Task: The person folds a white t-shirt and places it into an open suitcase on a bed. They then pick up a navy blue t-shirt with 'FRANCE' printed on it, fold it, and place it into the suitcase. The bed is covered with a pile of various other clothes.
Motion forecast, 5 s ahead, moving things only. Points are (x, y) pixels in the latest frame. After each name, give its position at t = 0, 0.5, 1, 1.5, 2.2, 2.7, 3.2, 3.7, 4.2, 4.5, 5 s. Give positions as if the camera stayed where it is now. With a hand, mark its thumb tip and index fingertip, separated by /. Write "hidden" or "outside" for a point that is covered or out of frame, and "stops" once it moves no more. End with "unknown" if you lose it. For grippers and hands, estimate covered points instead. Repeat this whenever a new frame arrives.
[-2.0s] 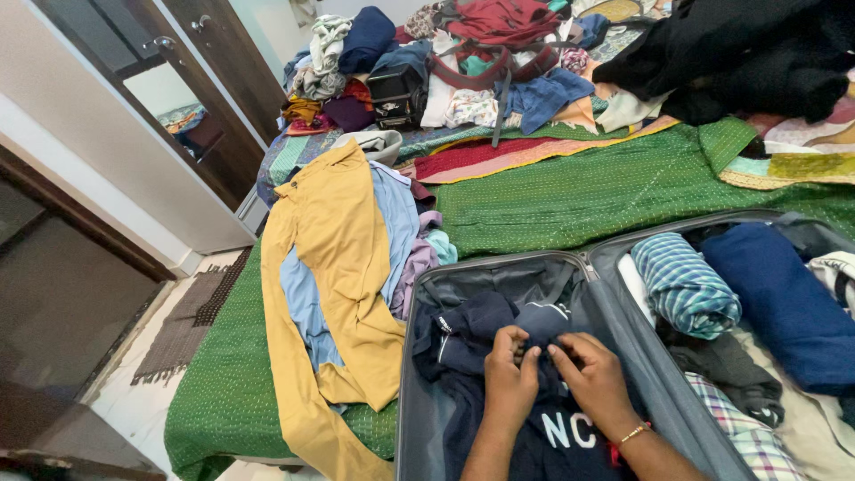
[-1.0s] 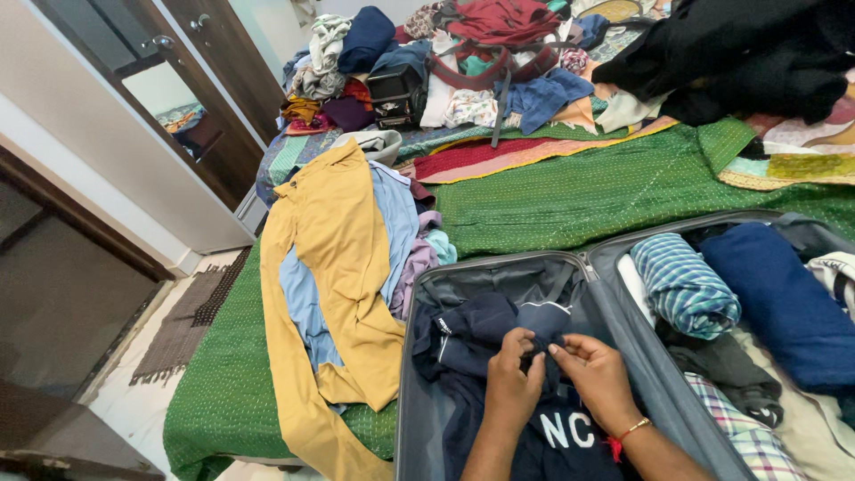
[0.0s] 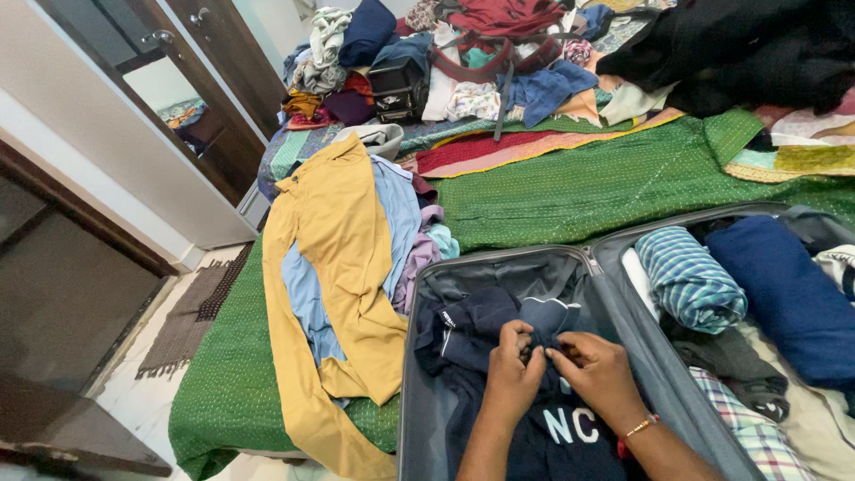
left hand: (540, 348)/(529, 329) (539, 355)/(533, 333) (539, 357)/(531, 338) (547, 373)/(552, 340) (538, 355)/(533, 341) (539, 366)/(539, 341) (540, 358)/(535, 343) (530, 356)/(542, 344) (534, 358)/(547, 339) (533, 355)/(538, 341) (532, 353)/(535, 348)
right hand: (553, 353)/(560, 340) (554, 364)/(556, 347) (551, 365)/(556, 354) (553, 371)/(562, 362) (550, 356)/(545, 343) (549, 368)/(551, 352) (550, 358)/(547, 347) (554, 353)/(546, 344) (549, 365)/(550, 356) (549, 360)/(545, 348) (552, 365)/(549, 347)

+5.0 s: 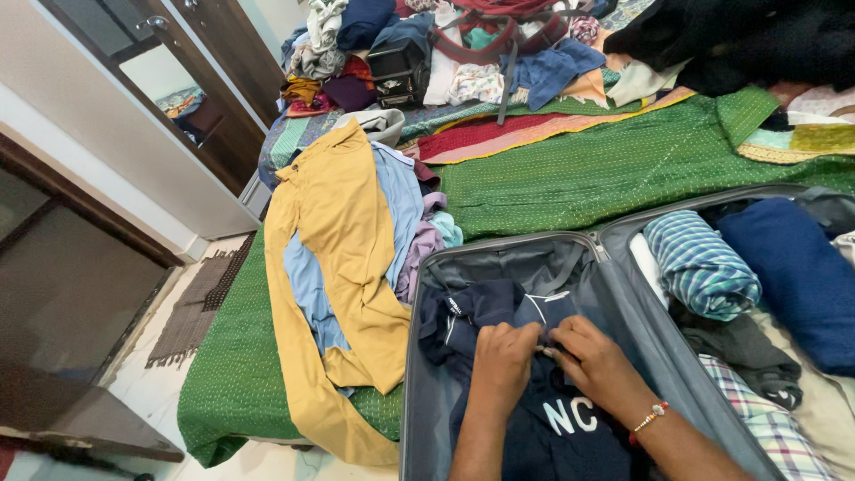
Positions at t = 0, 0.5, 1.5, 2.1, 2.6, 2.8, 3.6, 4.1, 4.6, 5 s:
left hand: (536, 343)/(538, 338) (538, 349)/(543, 333) (548, 348)/(545, 344) (545, 348)/(546, 342) (557, 348)/(559, 344) (559, 351)/(560, 350) (558, 354)/(560, 356) (562, 353)/(565, 340) (565, 356)/(567, 332) (569, 354)/(560, 334)
right hand: (556, 355)/(553, 337) (556, 354)/(555, 342) (562, 350)/(558, 340) (557, 353)/(556, 340) (563, 356)/(564, 347) (563, 355)/(570, 344) (565, 356)/(569, 344) (574, 350)/(580, 337) (578, 350)/(577, 338) (569, 342)/(569, 325)

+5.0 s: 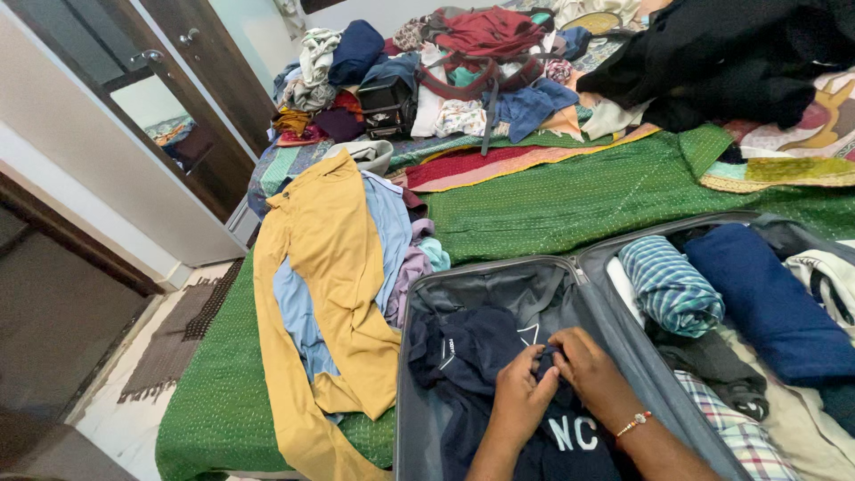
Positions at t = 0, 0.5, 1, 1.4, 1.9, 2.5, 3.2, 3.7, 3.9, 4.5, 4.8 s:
navy blue FRANCE t-shirt: (520, 397) (520, 396) (521, 393) (516, 392) (507, 343) (504, 172) (514, 298) (546, 280) (540, 284) (553, 280) (564, 297)
left hand: (555, 370)/(546, 351) (554, 373)/(549, 348) (561, 404)/(497, 336) (501, 462)/(468, 427) (441, 276)/(429, 263) (388, 282)/(352, 253) (473, 375)/(447, 339) (451, 293)/(453, 285) (482, 304)/(471, 289) (484, 322)/(489, 322) (485, 311)/(514, 304)
right hand: (554, 359)/(554, 343) (552, 367)/(550, 358) (566, 337)/(567, 333) (607, 397)/(594, 372) (571, 312)/(562, 308) (665, 207)/(658, 184) (639, 229)/(646, 205) (519, 378)/(526, 346) (574, 306)/(544, 280) (588, 293)/(563, 287) (620, 322)/(581, 323)

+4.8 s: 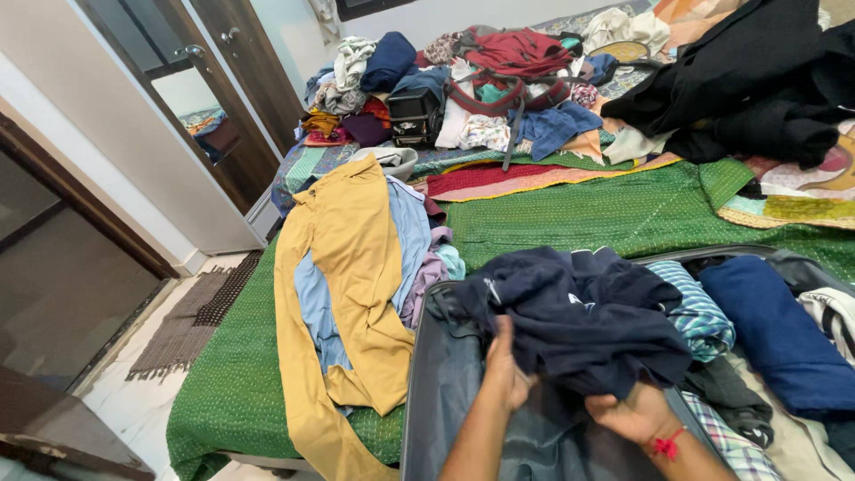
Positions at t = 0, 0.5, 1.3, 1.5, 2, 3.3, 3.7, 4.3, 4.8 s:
navy blue FRANCE t-shirt: (581, 321) (567, 337) (546, 120) (524, 116) (576, 347) (558, 365) (556, 342) (556, 340) (541, 346)
left hand: (501, 327)/(529, 324) (402, 317)/(400, 327) (314, 193)/(324, 184) (314, 221)/(330, 208) (425, 410)/(399, 403) (474, 352)/(467, 328) (450, 289)/(429, 272) (438, 272)/(436, 274) (565, 358)/(543, 353)
right hand: (636, 350)/(596, 348) (696, 364)/(689, 348) (658, 41)/(661, 27) (637, 75)/(662, 45) (708, 386)/(709, 358) (609, 327)/(610, 318) (619, 237)/(639, 224) (608, 243)/(616, 231) (582, 233)/(584, 226)

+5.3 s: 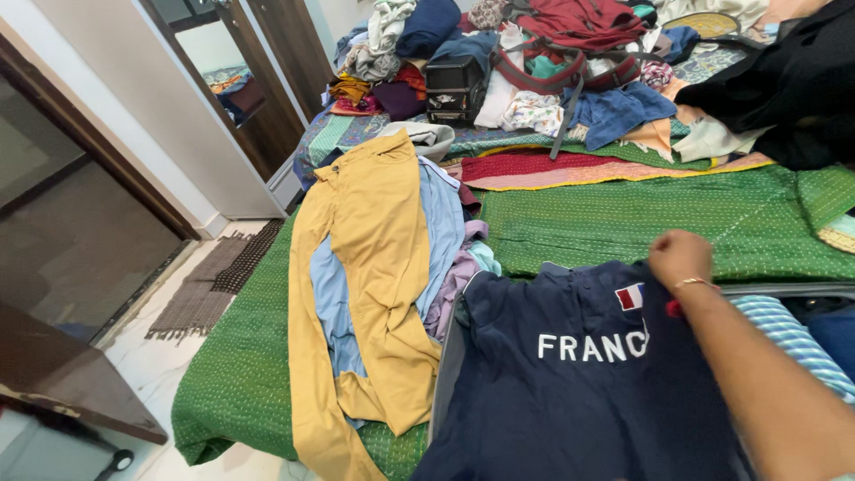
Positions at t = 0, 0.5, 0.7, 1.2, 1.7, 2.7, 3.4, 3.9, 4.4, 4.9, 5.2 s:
navy blue FRANCE t-shirt: (588, 390) (538, 384) (528, 383) (544, 389) (550, 386) (569, 390) (571, 384) (569, 385) stops
left hand: (525, 363)/(506, 359) (506, 365)/(497, 363) (519, 380)/(513, 378) (530, 361)/(524, 355) (504, 336)/(490, 317) (545, 425)/(525, 412) (543, 364)/(522, 344) (537, 359)/(545, 349) (537, 379)/(535, 377) (572, 389)/(560, 367) (509, 332)/(499, 327)
right hand: (656, 249)/(652, 246) (569, 318)/(565, 307) (594, 428)/(609, 439) (553, 479)/(567, 457) outside/(571, 454) (655, 476)/(638, 436) (582, 472)/(580, 442) (607, 388)/(607, 368) (606, 366)/(597, 371) (608, 372)/(595, 374) (576, 384)/(593, 351)

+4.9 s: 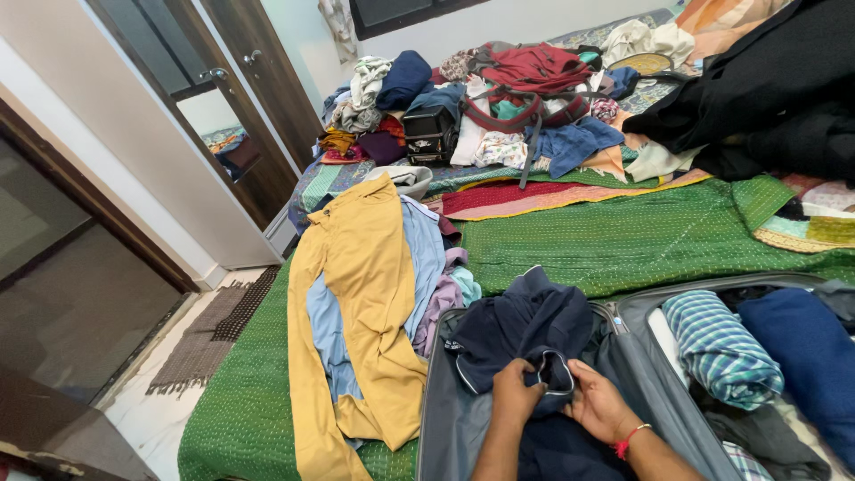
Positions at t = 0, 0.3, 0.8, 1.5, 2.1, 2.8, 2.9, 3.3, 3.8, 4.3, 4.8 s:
navy blue FRANCE t-shirt: (540, 379) (535, 382) (534, 371) (534, 366) (533, 366) (556, 381) (561, 378) (541, 366) (558, 377) (559, 381) (569, 384)
left hand: (542, 381)/(530, 364) (484, 337)/(476, 333) (511, 356)/(463, 337) (452, 329)/(444, 331) (471, 340)/(463, 337) (571, 454)/(561, 429) (553, 434)/(537, 412) (512, 310)/(492, 303) (523, 282)/(510, 278) (538, 278)/(519, 270) (555, 272)/(554, 273)
right hand: (573, 364)/(561, 367) (544, 375)/(559, 347) (550, 365)/(564, 331) (514, 284)/(504, 253) (540, 369)/(535, 362) (572, 369)/(581, 359) (580, 369)/(594, 341) (580, 399)/(557, 358) (550, 390)/(572, 356) (557, 408)/(566, 362) (561, 413)/(573, 366)

